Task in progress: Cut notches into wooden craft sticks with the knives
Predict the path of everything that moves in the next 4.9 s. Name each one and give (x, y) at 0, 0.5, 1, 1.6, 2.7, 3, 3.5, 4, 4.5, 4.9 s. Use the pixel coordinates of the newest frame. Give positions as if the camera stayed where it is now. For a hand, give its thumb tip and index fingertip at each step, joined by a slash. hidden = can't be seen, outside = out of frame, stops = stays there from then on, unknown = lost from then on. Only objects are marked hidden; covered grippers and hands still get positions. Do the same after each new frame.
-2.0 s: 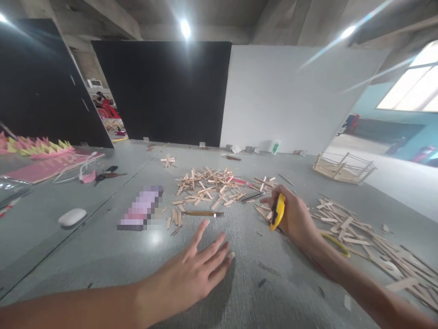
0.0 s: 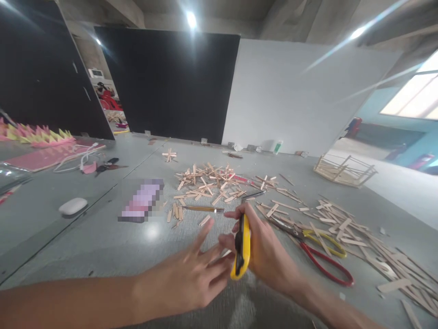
yellow utility knife: (242, 247) (243, 233) (246, 241) (250, 254) (245, 252) (266, 220) (264, 221) (262, 223) (261, 223) (267, 223)
left hand: (220, 275)/(231, 265) (214, 265)/(234, 257) (207, 252)/(233, 241) (209, 250)/(230, 238) (212, 273)/(232, 234) (210, 227)/(208, 257) (204, 241)/(217, 245) (194, 236)/(222, 221) (210, 243)/(191, 259) (197, 241)/(216, 232)

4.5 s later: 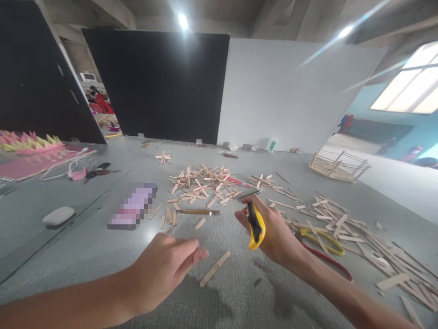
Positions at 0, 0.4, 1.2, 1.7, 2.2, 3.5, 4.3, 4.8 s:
yellow utility knife: (255, 225) (262, 225) (282, 253) (282, 240) (280, 236) (287, 271) (275, 292) (281, 289)
wooden craft stick with dark markings: (215, 269) (215, 269) (222, 258) (217, 240) (222, 267) (223, 280) (217, 284) (217, 285)
left hand: (202, 249)/(183, 269) (190, 248)/(210, 236) (204, 262)/(204, 270) (201, 254)/(200, 251) (208, 274)/(212, 276) (222, 318)/(236, 274) (222, 317)/(237, 270) (222, 318)/(234, 272)
right hand: (236, 212)/(241, 207) (241, 211)/(240, 209) (243, 242)/(256, 255) (248, 238)/(261, 251) (248, 236)/(261, 248) (235, 267)/(242, 279) (226, 283)/(232, 296) (226, 276)/(234, 292)

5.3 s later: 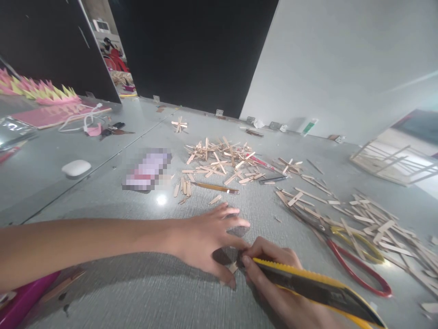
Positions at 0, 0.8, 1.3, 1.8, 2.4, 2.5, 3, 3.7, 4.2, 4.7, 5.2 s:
yellow utility knife: (311, 289) (312, 319) outside (317, 324) (301, 307) (301, 310) (301, 313) (313, 313) (311, 318) outside (316, 311)
left hand: (235, 297)/(248, 253) (240, 294)/(249, 260) (237, 293)/(245, 267) (238, 296)/(253, 261) (241, 300)/(253, 265) (241, 299)/(251, 269) stops
right hand: (244, 259)/(246, 273) (241, 258)/(249, 279) (240, 259)/(249, 282) (241, 257)/(253, 283) (240, 259)/(249, 283) (240, 258)/(250, 285) (241, 260)/(250, 285) (242, 256)/(252, 286) (241, 259)/(252, 285) (241, 263)/(250, 288) (241, 256)/(249, 281)

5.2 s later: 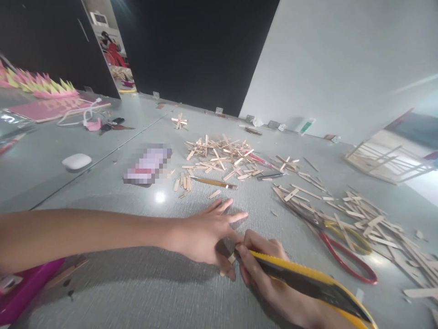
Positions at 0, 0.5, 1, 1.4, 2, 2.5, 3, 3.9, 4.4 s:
yellow utility knife: (307, 281) (302, 289) (313, 294) (309, 282) (311, 301) (345, 295) (308, 259) (307, 234) (307, 234)
wooden craft stick with dark markings: (233, 258) (232, 258) (233, 258) (232, 258) (232, 256) (231, 255) (225, 246) (267, 235) (257, 241)
left hand: (238, 285)/(247, 258) (237, 284)/(240, 260) (237, 286)/(243, 259) (236, 286)/(243, 258) (236, 286)/(242, 260) (232, 285)/(250, 254) (210, 234)/(210, 240) (253, 251)/(240, 261) (252, 252)/(234, 262)
right hand: (239, 246)/(246, 270) (237, 250)/(245, 273) (240, 249)/(248, 273) (238, 248)/(246, 272) (237, 251)/(245, 272) (244, 243)/(249, 265) (303, 227)/(276, 216) (306, 220)/(287, 215) (317, 218)/(286, 198)

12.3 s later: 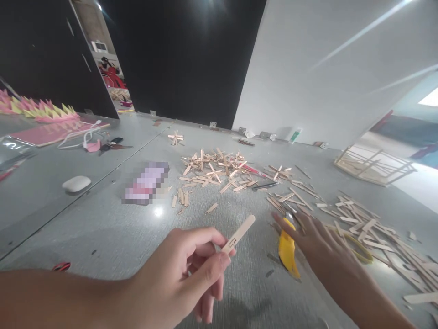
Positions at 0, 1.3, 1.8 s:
yellow utility knife: (287, 247) (302, 297) (303, 278)
wooden craft stick with dark markings: (236, 238) (233, 269) (230, 270)
left hand: (233, 252)/(227, 273) (232, 269)/(214, 287) (225, 281)/(214, 287)
right hand: (314, 241)/(281, 219) (249, 271)/(244, 271) (255, 262)/(249, 262)

